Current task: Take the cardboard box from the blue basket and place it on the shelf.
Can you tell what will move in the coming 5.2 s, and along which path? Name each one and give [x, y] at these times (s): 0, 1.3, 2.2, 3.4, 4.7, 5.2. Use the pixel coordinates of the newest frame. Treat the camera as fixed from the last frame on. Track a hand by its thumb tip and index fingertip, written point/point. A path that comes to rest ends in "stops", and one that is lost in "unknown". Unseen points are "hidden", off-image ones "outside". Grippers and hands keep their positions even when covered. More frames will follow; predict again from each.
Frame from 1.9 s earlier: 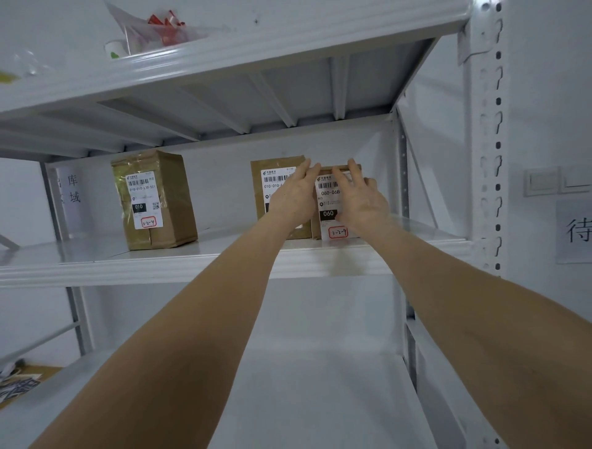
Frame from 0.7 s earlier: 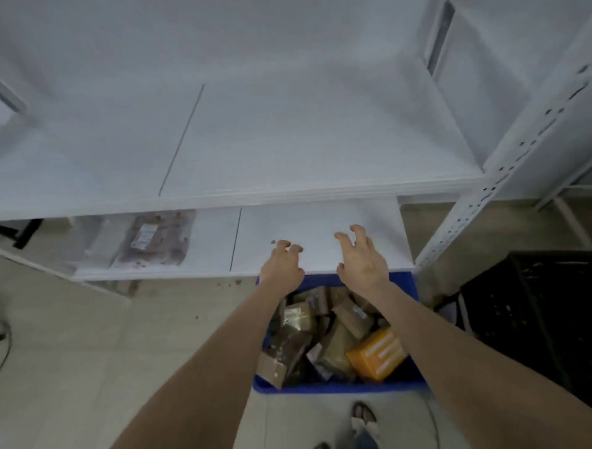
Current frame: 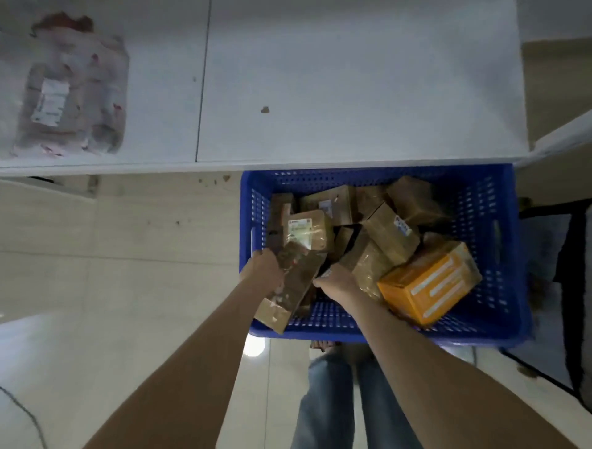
left hand: [276, 266]/[265, 255] [286, 232]/outside unknown

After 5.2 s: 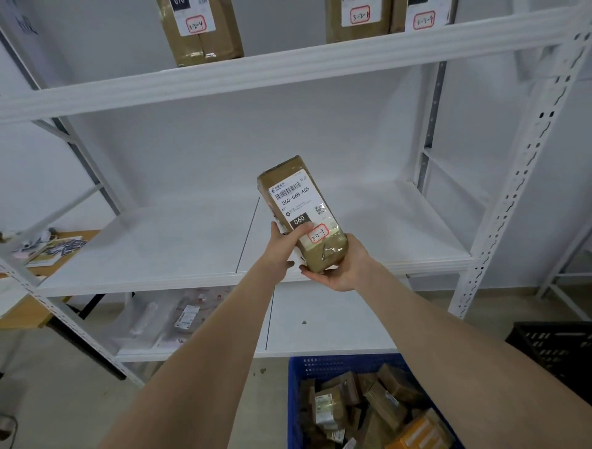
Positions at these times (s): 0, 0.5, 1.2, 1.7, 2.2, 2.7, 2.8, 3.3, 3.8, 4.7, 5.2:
tall taped cardboard box with 060 label: [302, 215] [303, 160] outside outside outside outside outside outside outside outside outside
left hand: [316, 223]/[295, 220] [307, 167]/[290, 151] [272, 20]/outside outside outside outside outside outside outside outside [279, 136]/[282, 104]
right hand: [326, 239]/[309, 246] [313, 175]/[314, 182] [293, 25]/[312, 26] outside outside outside outside [300, 2]/outside [302, 10]/outside [292, 9]/outside [306, 134]/[302, 101]

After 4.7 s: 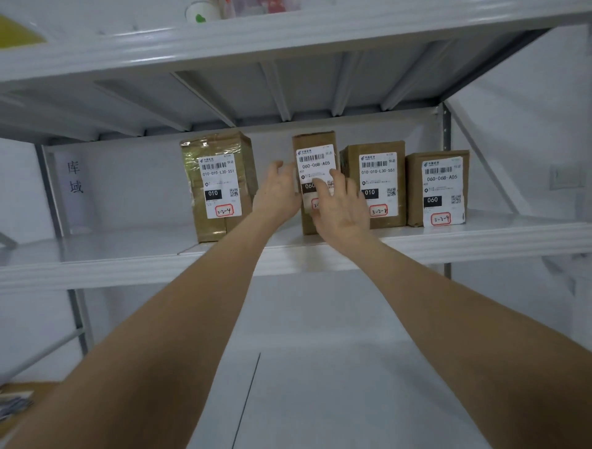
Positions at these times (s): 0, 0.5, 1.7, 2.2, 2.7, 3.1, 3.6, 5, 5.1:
left hand: [296, 190]/[292, 161] [299, 333]/[304, 295] outside outside outside outside outside outside outside
right hand: [316, 209]/[318, 178] [332, 333]/[327, 295] outside outside outside outside outside outside outside

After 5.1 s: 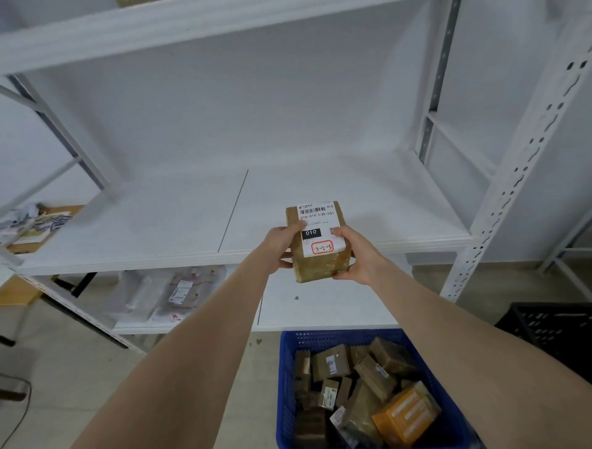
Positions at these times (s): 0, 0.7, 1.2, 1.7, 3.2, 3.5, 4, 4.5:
small cube-like cardboard box with 010 label: [318, 242] [262, 181] [63, 99] outside outside outside outside outside
left hand: [306, 222]/[305, 235] [228, 164]/[239, 170] [2, 59]/[13, 72] outside outside outside outside outside
right hand: [329, 235]/[329, 237] [272, 162]/[284, 167] [76, 71]/[104, 81] outside outside outside outside outside

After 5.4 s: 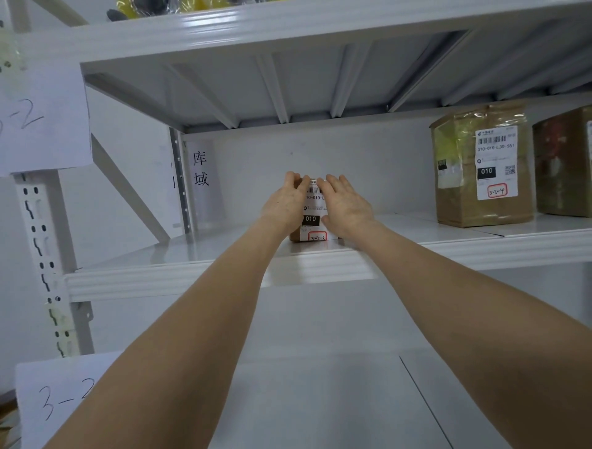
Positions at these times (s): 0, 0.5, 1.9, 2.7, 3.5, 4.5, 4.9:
left hand: [295, 206]/[303, 171] [314, 216]/[318, 193] outside outside outside outside outside
right hand: [329, 214]/[321, 175] [344, 218]/[340, 191] outside outside outside outside outside

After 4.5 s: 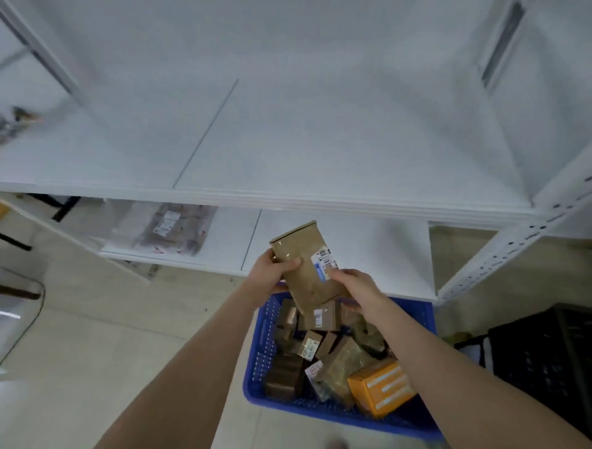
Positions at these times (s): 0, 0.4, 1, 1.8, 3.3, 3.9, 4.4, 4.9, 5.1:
flat cardboard box with 010 label and blue sticker: [308, 266] [318, 234] [311, 196] [230, 116] hidden hidden hidden hidden hidden
left hand: [302, 261]/[293, 251] [284, 202]/[287, 222] [232, 198]/[264, 167] [198, 116]/[214, 95] unknown
right hand: [325, 269]/[335, 273] [322, 263]/[345, 238] [349, 192]/[357, 185] [282, 167]/[274, 161] unknown

